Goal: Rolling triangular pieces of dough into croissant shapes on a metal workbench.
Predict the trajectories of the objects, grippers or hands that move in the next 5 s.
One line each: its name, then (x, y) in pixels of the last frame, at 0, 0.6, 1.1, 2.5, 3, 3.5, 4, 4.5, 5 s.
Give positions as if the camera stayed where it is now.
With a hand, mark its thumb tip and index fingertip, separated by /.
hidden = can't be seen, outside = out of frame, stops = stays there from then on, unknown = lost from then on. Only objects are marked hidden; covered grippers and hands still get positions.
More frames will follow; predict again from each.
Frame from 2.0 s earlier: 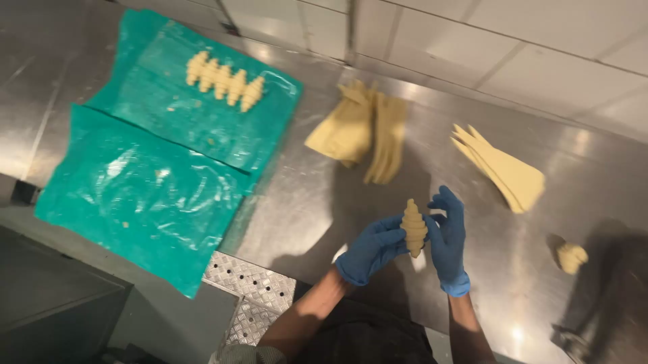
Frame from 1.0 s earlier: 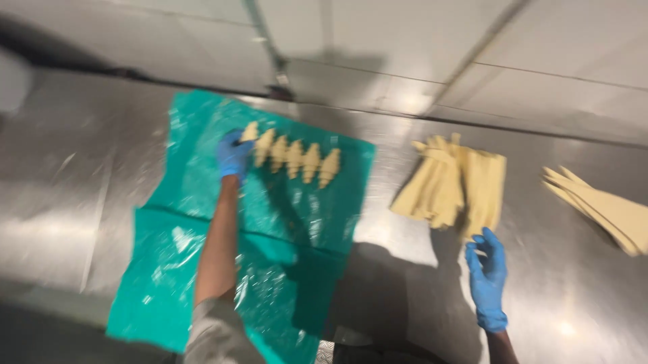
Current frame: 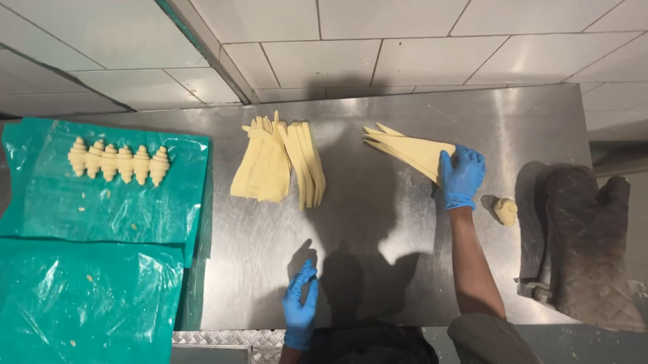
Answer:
croissant dough piece: hidden hidden hidden (444, 148) (440, 157) (414, 174) (380, 215) (367, 242) (376, 256)
croissant dough piece: hidden hidden hidden (457, 149) (443, 161) (430, 170) (509, 114) (438, 154) (438, 154)
left hand: (316, 281)/(314, 269) (362, 271)/(361, 259) (436, 218)/(435, 203) (452, 163)/(445, 155) (438, 165)/(436, 159) (396, 180)/(402, 173) (341, 234)/(347, 240) (335, 246)/(349, 232) (350, 263)/(359, 259)
right hand: (443, 154)/(456, 147) (454, 153)/(465, 153) (453, 156)/(461, 153) (462, 159)/(472, 140) (448, 162)/(445, 155) (448, 161)/(440, 160) (552, 89)/(544, 88) (418, 199)/(424, 191) (389, 227)/(379, 219)

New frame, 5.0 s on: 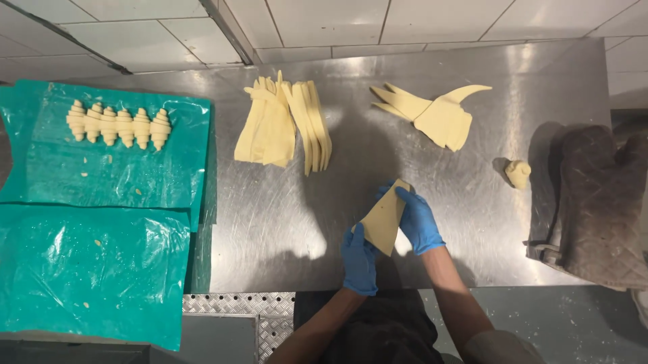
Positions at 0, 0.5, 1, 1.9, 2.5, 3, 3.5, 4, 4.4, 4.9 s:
croissant dough piece: (385, 219) (371, 215) (368, 203) (367, 185) (366, 191) stops
left hand: (358, 227)/(367, 223) (345, 239)/(353, 235) (385, 262)/(374, 224) (388, 265)/(375, 224) (377, 258)/(355, 215) (369, 256)/(344, 217) (368, 279)/(354, 235) (377, 280)/(365, 233) (383, 265)/(369, 216) (381, 259)/(367, 211)
right hand: (400, 190)/(390, 184) (378, 188)/(373, 180) (368, 175)/(363, 172) (369, 96)/(361, 101) (398, 138)/(405, 120) (382, 243)/(392, 221) (377, 266)/(381, 242) (362, 261)/(370, 234) (366, 241)/(374, 216) (371, 240)/(371, 214)

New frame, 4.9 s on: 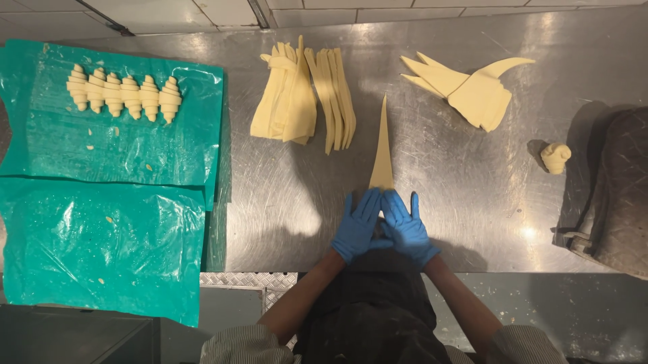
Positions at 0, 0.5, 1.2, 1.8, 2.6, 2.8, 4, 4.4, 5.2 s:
croissant dough piece: (382, 177) (381, 176) (385, 164) (381, 193) (387, 205) (390, 203) (432, 199) (426, 196) (114, 126)
left hand: (393, 246)/(379, 197) (380, 211)/(380, 193) (382, 191)/(392, 168) (371, 192)/(382, 185) (383, 209)/(390, 190) (384, 206)/(391, 189) (424, 204)/(430, 180) (412, 201)/(421, 180) (126, 127)/(128, 119)
right hand: (382, 226)/(383, 199) (385, 211)/(384, 198) (390, 192)/(394, 169) (392, 196)/(384, 159) (400, 209)/(395, 170) (406, 206)/(402, 168) (443, 190)/(433, 158) (438, 182)/(427, 154) (295, 156)/(293, 130)

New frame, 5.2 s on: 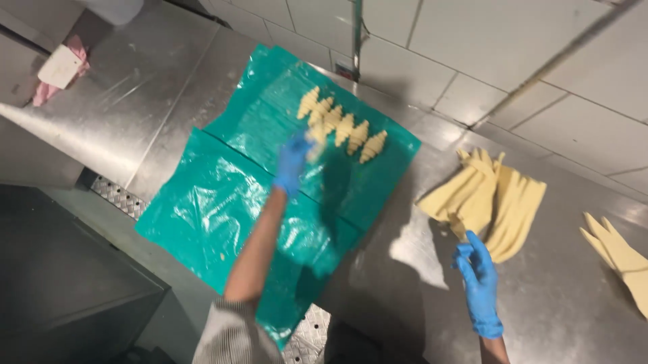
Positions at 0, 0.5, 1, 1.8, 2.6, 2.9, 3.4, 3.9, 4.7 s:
croissant dough piece: (316, 143) (301, 85) (302, 89) (410, 137) stops
croissant dough piece: outside outside outside outside outside outside (511, 339) (512, 331) (525, 320)
left hand: (309, 141)/(311, 134) (303, 95)/(298, 85) (293, 99)/(288, 88) outside/(503, 351) outside outside outside outside outside
right hand: (459, 259)/(469, 234) (480, 258)/(494, 239) (529, 321)/(549, 309) outside outside/(550, 363) (550, 363)/(535, 346) (528, 330)/(518, 317) (528, 314)/(518, 303) (562, 262)/(547, 258)

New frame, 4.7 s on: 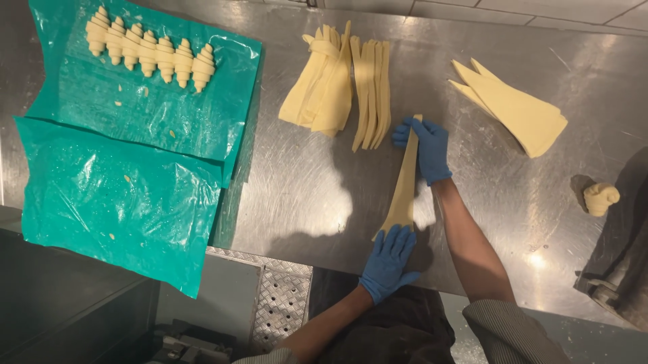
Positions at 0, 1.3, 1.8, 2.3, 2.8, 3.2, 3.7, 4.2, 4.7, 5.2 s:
croissant dough piece: (404, 190) (395, 197) (395, 197) (395, 197) (395, 197) (396, 202) (398, 196) (399, 193) (395, 201) (396, 193)
left hand: (417, 275)/(412, 235) (397, 272)/(369, 228) (392, 269)/(372, 228) (399, 269)/(377, 223) (390, 282)/(373, 232) (392, 300)/(381, 250) (399, 282)/(384, 227) (398, 269)/(392, 214) (386, 229)/(388, 210) (389, 216)/(392, 199)
right hand: (414, 120)/(404, 122) (404, 258)/(415, 233) (398, 261)/(407, 237) (385, 252)/(404, 225) (395, 256)/(410, 229) (379, 276)/(389, 249) (382, 253)/(393, 225) (387, 248)/(395, 220) (396, 229)/(397, 217) (397, 217)/(400, 205)

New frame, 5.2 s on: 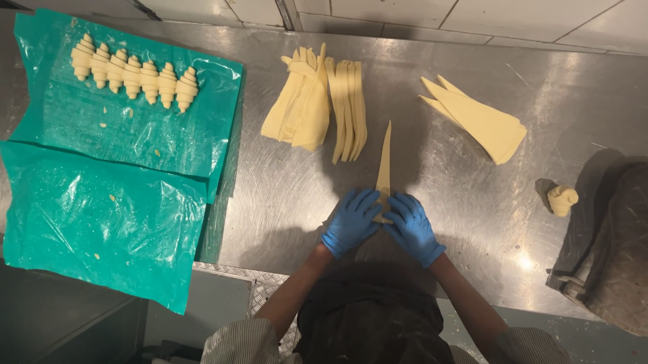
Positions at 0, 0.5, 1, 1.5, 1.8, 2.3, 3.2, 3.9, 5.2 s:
croissant dough piece: (383, 202) (391, 194) (393, 214) (402, 216) (404, 219) (408, 227) (410, 221) (410, 218) (171, 143)
left hand: (377, 225)/(379, 208) (387, 205)/(392, 179) (386, 221)/(395, 210) (393, 226)/(400, 209) (399, 231)/(406, 212) (403, 235)/(416, 219) (402, 229)/(411, 213) (401, 226)/(415, 211) (158, 152)/(156, 139)
right hand: (385, 225)/(387, 214) (398, 206)/(415, 175) (398, 227)/(395, 186) (416, 235)/(417, 189) (415, 237)/(414, 191) (423, 238)/(420, 201) (426, 227)/(426, 196) (430, 222)/(431, 193) (298, 182)/(300, 161)

